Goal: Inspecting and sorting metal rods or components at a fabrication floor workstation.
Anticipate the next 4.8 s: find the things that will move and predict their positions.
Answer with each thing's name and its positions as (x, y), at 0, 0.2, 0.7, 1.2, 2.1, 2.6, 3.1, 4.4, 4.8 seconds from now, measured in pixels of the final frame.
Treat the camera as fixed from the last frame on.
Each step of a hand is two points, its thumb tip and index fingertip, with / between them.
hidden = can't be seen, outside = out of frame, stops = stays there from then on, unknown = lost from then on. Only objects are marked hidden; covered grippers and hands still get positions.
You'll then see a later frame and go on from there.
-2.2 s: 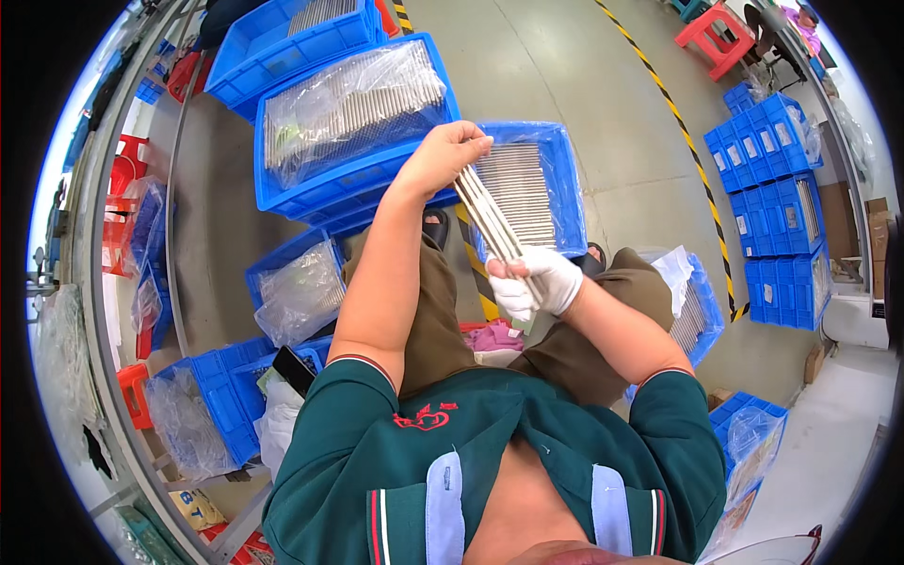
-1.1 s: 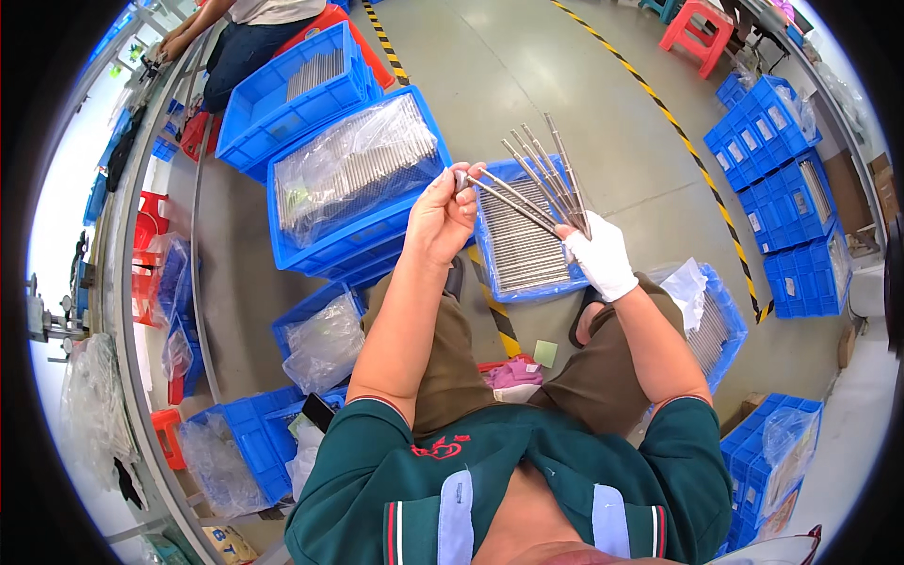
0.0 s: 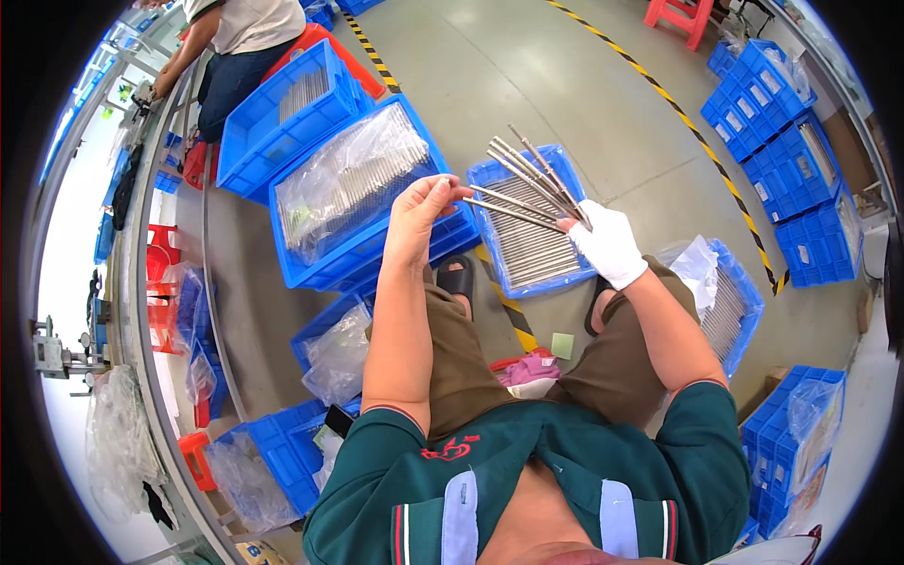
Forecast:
small metal ring gauge: (453, 185) (459, 190) (451, 192) (455, 200) (463, 214) (454, 213) (455, 200) hidden (411, 220)
bunch of metal rods: (530, 194) (527, 199) (525, 201) (511, 228) (506, 238) (505, 250) (505, 269) (552, 249) (534, 199)
left hand: (446, 179)/(457, 181) (459, 184)/(471, 185) (445, 187)/(455, 185) (453, 198)/(463, 190) (467, 219)/(475, 208) (457, 213)/(467, 206) (451, 192)/(466, 197) (439, 193)/(453, 192) (390, 212)/(418, 217)
right hand: (562, 222)/(576, 225) (561, 227)/(576, 227) (561, 228)/(570, 228) (548, 242)/(546, 254) (538, 254)/(547, 272) (538, 263)/(555, 278) (538, 278)/(555, 292) (580, 263)/(585, 253) (550, 205)/(556, 199)

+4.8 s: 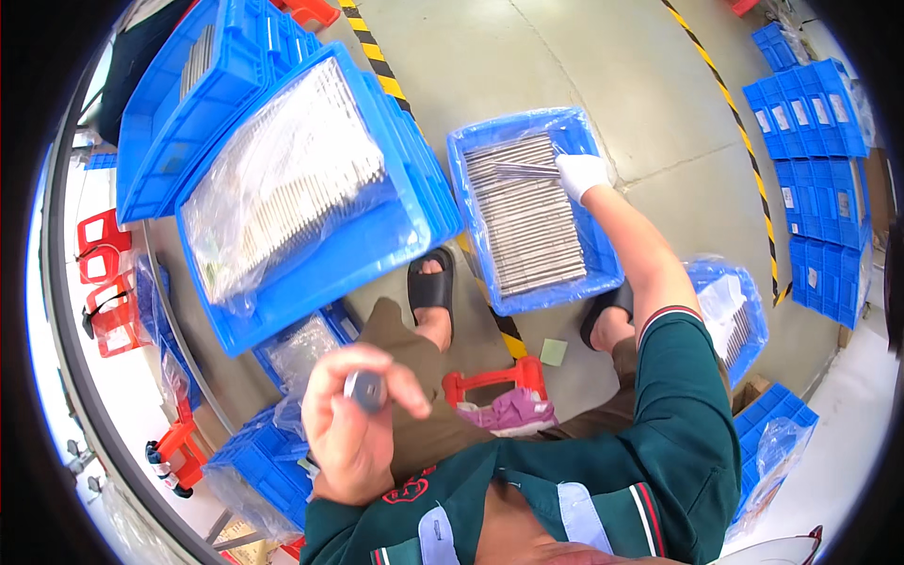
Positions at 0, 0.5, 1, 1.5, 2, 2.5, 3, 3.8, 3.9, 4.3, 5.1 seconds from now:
small metal ring gauge: (366, 391) (357, 347) (369, 352) (380, 372) (413, 381) (485, 289) (468, 263) (448, 262) (460, 262) (502, 279) (461, 299)
bunch of metal rods: (534, 171) (506, 154) (508, 152) hidden hidden hidden hidden hidden hidden hidden hidden
bunch of metal rods: hidden hidden hidden hidden hidden hidden hidden (676, 374) (678, 376) (737, 373) (577, 301)
left hand: (328, 402)/(375, 360) (320, 341)/(369, 336) (337, 351)/(381, 343) (351, 373)/(396, 361) (390, 382)/(426, 349) (482, 276)/(496, 277) (469, 246)/(475, 253) (447, 241)/(456, 251) (457, 242)/(467, 251) (506, 257)/(516, 263) (440, 295)/(464, 293)
right hand: (555, 181)/(564, 173) (515, 163)/(519, 144) (506, 161)/(501, 151) (502, 156)/(499, 149) (681, 215)/(681, 203) (706, 390)/(708, 386) (686, 378)/(687, 373) (687, 386)/(686, 382) (684, 395)/(684, 392) (720, 399)/(710, 401) (600, 333)/(604, 326)

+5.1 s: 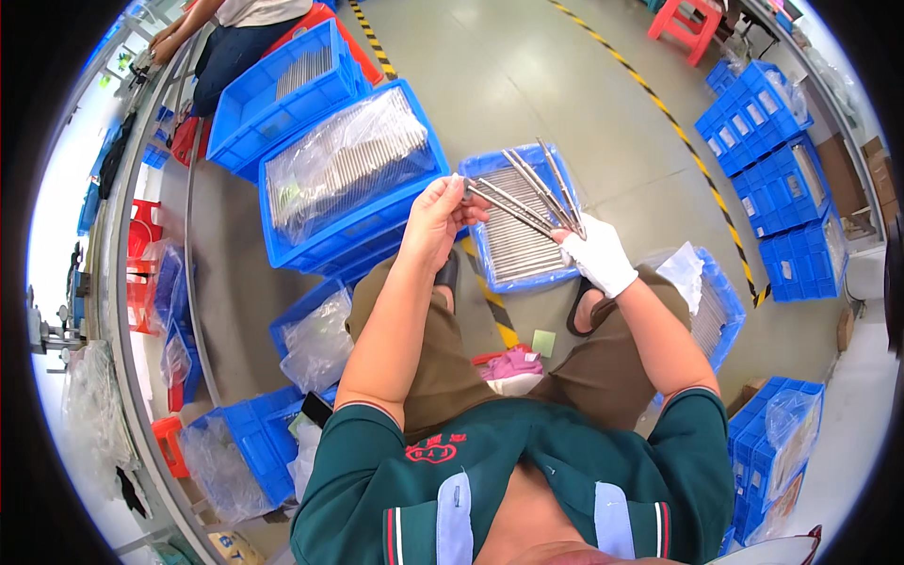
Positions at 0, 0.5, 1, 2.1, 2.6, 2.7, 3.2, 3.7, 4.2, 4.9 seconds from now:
small metal ring gauge: (466, 188) (463, 200) (448, 197) (458, 207) (458, 207) (457, 210) (441, 204) (462, 225) (423, 197) (426, 216)
bunch of metal rods: (534, 198) (528, 207) (525, 210) (510, 242) (502, 253) (501, 253) (499, 260) (501, 282) (514, 268) (523, 203)
left hand: (455, 179)/(468, 189) (458, 197)/(463, 196) (450, 195)/(454, 196) (456, 204)/(461, 202) (456, 206)/(464, 202) (456, 208)/(464, 203) (449, 211)/(454, 202) (462, 225)/(468, 217) (431, 203)/(435, 199) (428, 213)/(430, 212)
right hand: (557, 231)/(563, 236) (554, 235)/(565, 238) (553, 237)/(563, 238) (539, 259)/(541, 270) (532, 269)/(534, 282) (531, 269)/(535, 283) (530, 281)/(536, 287) (529, 298)/(542, 308) (550, 283)/(556, 286) (542, 211)/(546, 207)

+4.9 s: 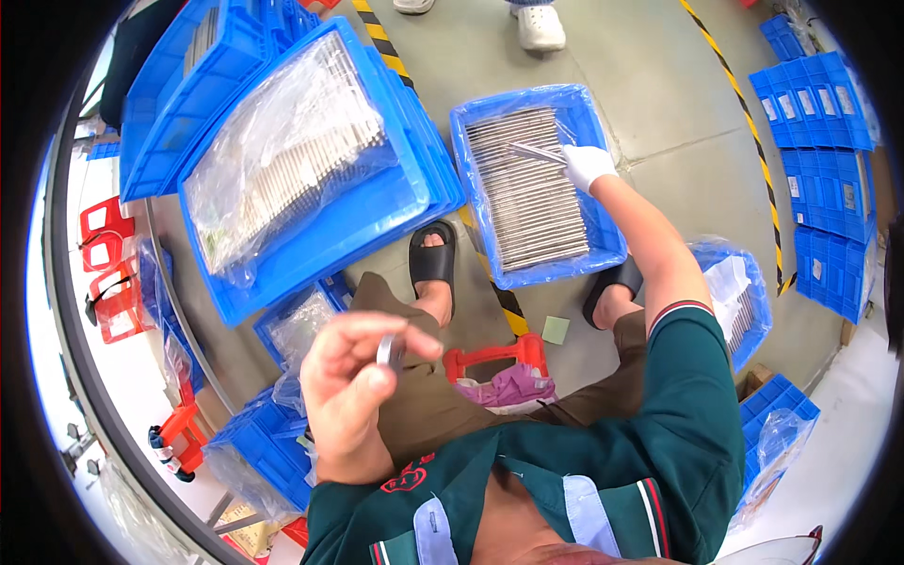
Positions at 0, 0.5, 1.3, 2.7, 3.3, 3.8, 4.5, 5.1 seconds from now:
small metal ring gauge: (391, 355) (400, 363) (462, 267) (463, 230) (483, 238) (483, 233) (456, 233) (450, 238)
bunch of metal rods: (541, 154) (516, 150) hidden hidden hidden hidden hidden hidden
crumpled white sheet: (726, 290) (726, 290) (726, 290) (700, 335) (703, 327) (710, 339) stops
left hand: (392, 372)/(399, 323) (394, 392)/(410, 337) (451, 260)/(464, 256) (452, 218)/(463, 215) (480, 224)/(486, 222) (481, 222)/(486, 220) (454, 225)/(461, 222) (449, 231)/(454, 231)
right hand: (566, 167)/(571, 161) (530, 148)/(530, 148) (583, 176)/(586, 169) (649, 366)/(658, 362) (636, 355)/(653, 346) (691, 377)/(691, 372) (683, 382)/(682, 380) (682, 372)/(680, 372)

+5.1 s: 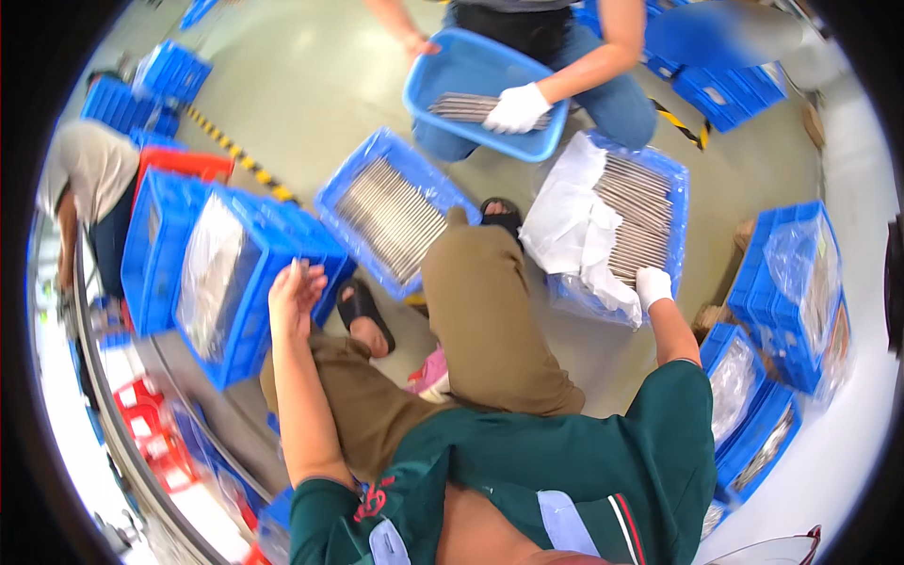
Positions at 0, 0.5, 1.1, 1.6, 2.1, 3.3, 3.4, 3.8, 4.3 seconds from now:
small metal ring gauge: (302, 267) (317, 248) (314, 244) (277, 265) (269, 277) (255, 273) (258, 266) (270, 268) (275, 277)
bunch of metal rods: hidden hidden (654, 313) (617, 240) (613, 312) (321, 219) (317, 219) (326, 224) (329, 219)
left hand: (295, 261)/(306, 263) (307, 245)/(320, 248) (310, 242)/(324, 241) (262, 262)/(280, 256) (257, 277)/(275, 266) (244, 276)/(261, 262) (246, 269)/(265, 257) (251, 268)/(276, 258) (264, 273)/(277, 266)
right hand: (643, 281)/(643, 283) (640, 289)/(645, 286) (657, 332)/(651, 356) (620, 278)/(611, 297) (612, 324)/(604, 342) (354, 247)/(369, 243) (353, 238)/(367, 227) (369, 237)/(381, 236) (377, 234)/(386, 221)

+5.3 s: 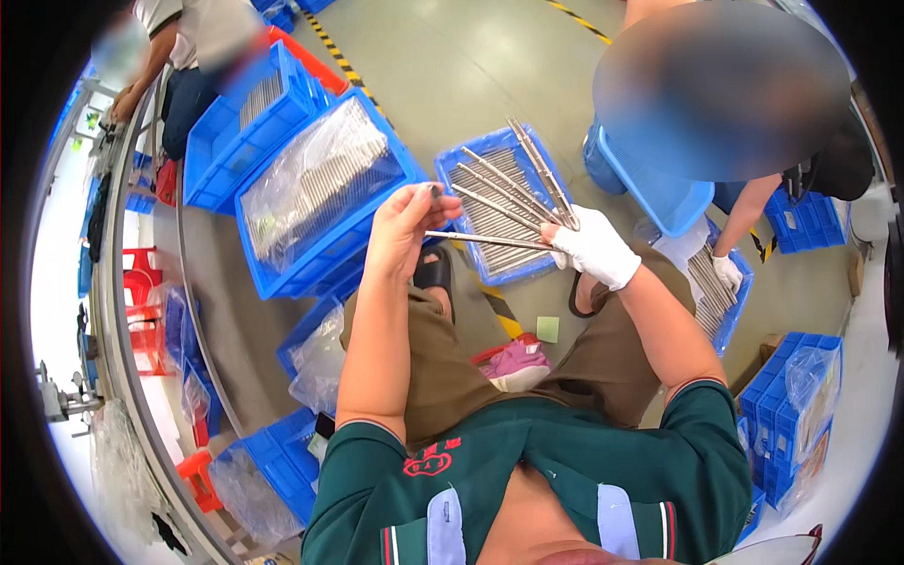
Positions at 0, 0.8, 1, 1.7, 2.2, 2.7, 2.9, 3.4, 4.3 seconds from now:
small metal ring gauge: (435, 192) (449, 236) (435, 203) (458, 222) (444, 214) (446, 209) (440, 214) (408, 200) (427, 198)
bunch of metal rods: (511, 201) (492, 234) (492, 224) (502, 230) (497, 238) (494, 274) (492, 275) (489, 276) (492, 267)
left hand: (422, 193)/(435, 193) (442, 231)/(446, 226) (427, 198)/(438, 199) (454, 218)/(457, 213) (447, 216)/(451, 207) (437, 201)/(455, 203) (430, 209)/(448, 209) (412, 201)/(426, 192) (425, 204)/(435, 195)
right hand: (546, 230)/(552, 239) (526, 252)/(537, 267) (532, 242)/(541, 259) (539, 245)/(552, 262) (531, 253)/(552, 270) (532, 273)/(536, 300) (528, 276)/(538, 303) (526, 277)/(537, 303) (533, 276)/(545, 296)

